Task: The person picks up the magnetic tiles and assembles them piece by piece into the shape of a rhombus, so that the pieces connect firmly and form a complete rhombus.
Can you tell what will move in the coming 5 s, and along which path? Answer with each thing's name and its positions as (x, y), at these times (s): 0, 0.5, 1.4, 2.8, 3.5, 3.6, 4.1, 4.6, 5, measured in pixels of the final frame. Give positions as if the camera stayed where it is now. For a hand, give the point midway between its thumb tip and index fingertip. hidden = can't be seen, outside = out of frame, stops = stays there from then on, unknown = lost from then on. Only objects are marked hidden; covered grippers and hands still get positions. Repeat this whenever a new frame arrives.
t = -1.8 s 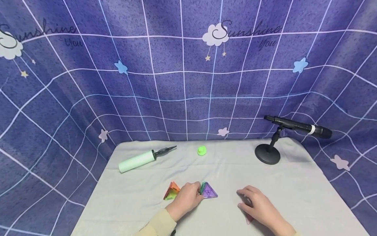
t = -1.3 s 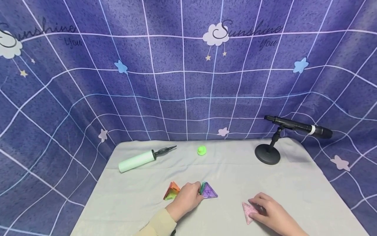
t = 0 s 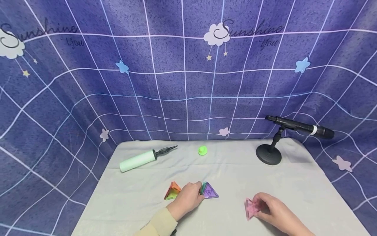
pink triangular magnetic tile: (251, 208) (250, 202) (235, 195) (217, 188) (215, 187) stops
right hand: (250, 209) (247, 203) (235, 199) (216, 193) (212, 192) stops

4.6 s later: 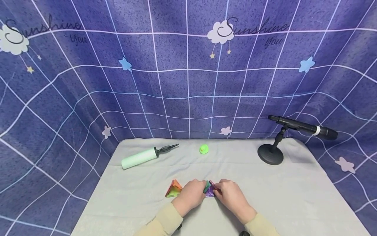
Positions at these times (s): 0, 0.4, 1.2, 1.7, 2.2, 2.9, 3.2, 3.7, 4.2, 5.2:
red, orange and yellow magnetic tile pyramid: (174, 189) (174, 189) (174, 189) (174, 189) (174, 189) (175, 189) (177, 190) (178, 191) (182, 192) (189, 191)
left hand: (201, 192) (201, 193) (198, 195) (192, 182) (169, 173) (169, 182) (170, 184) (171, 186) (174, 189) (184, 191)
right hand: (210, 191) (210, 190) (212, 191) (215, 185) (212, 182) (207, 184) (211, 186) (214, 190) stops

